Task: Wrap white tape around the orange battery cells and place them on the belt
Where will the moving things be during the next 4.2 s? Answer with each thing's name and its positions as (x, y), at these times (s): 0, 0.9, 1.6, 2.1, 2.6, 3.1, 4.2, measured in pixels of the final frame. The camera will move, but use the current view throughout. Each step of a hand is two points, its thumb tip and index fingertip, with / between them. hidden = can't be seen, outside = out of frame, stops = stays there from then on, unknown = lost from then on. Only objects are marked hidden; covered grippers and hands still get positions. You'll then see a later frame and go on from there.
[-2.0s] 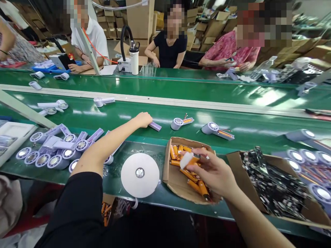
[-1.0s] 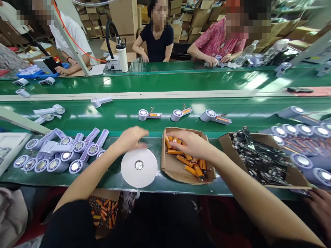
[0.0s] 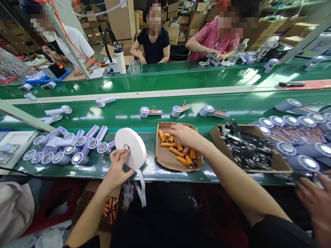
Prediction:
white tape roll: (130, 148) (143, 158) (145, 170) stops
orange battery cell: hidden hidden (187, 148) (210, 154) (178, 122) (144, 113) (148, 115)
lavender handheld fan housing: (105, 147) (105, 147) (105, 147) (113, 144) (139, 117) (141, 116) (145, 113)
left hand: (129, 165)/(130, 151) (139, 178)/(144, 161) (156, 188)/(149, 170) (110, 150)/(110, 147) (138, 117)/(138, 117) (138, 111)/(137, 112) (145, 110)/(143, 112)
right hand: (174, 135)/(163, 134) (174, 160)/(171, 147) (184, 150)/(184, 136) (209, 155)/(215, 145) (174, 124)/(177, 116) (141, 115)/(141, 110) (147, 118)/(146, 117)

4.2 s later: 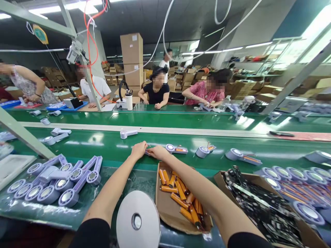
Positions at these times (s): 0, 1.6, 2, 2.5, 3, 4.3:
white tape roll: (138, 220) (125, 181) (134, 187) (139, 189) (150, 187) (121, 201)
orange battery cell: (149, 150) (170, 159) stops
orange battery cell: hidden hidden (174, 187) (168, 194) (181, 194) (200, 197)
lavender handheld fan housing: (147, 149) (165, 158) stops
left hand: (147, 145)/(145, 146) (130, 206)/(123, 180) (127, 206)/(134, 191) (134, 209)/(141, 194) (144, 203)/(153, 193) (141, 164)/(141, 159)

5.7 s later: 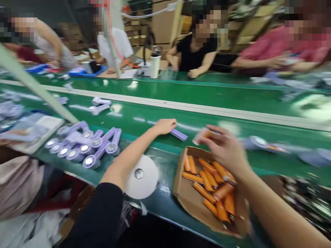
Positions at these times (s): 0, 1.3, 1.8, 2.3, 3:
white tape roll: (141, 176) (136, 177) (141, 178) (137, 172) (148, 178)
orange battery cell: (205, 135) (211, 156) stops
lavender handheld fan housing: (176, 132) (204, 153) stops
left hand: (177, 125)/(174, 126) (127, 199)/(135, 180) (132, 189)/(137, 184) (137, 193)/(136, 175) (136, 193)/(146, 181)
right hand: (197, 135)/(200, 126) (190, 235)/(184, 218) outside/(147, 225) (185, 195)/(183, 191) (206, 183)/(204, 174)

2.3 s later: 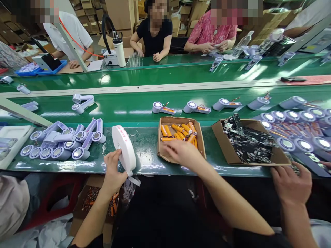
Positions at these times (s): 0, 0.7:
white tape roll: (124, 148) (133, 150)
left hand: (128, 165)/(123, 150) (127, 165)/(132, 152)
right hand: (162, 151)/(161, 151) (172, 136)/(171, 131)

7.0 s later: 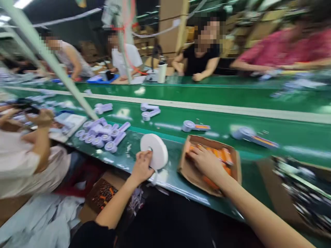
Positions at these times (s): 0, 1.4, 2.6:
white tape roll: (154, 151) (155, 150) (152, 158)
left hand: (152, 168)/(153, 154) (151, 165)/(154, 152) (151, 181)/(157, 159)

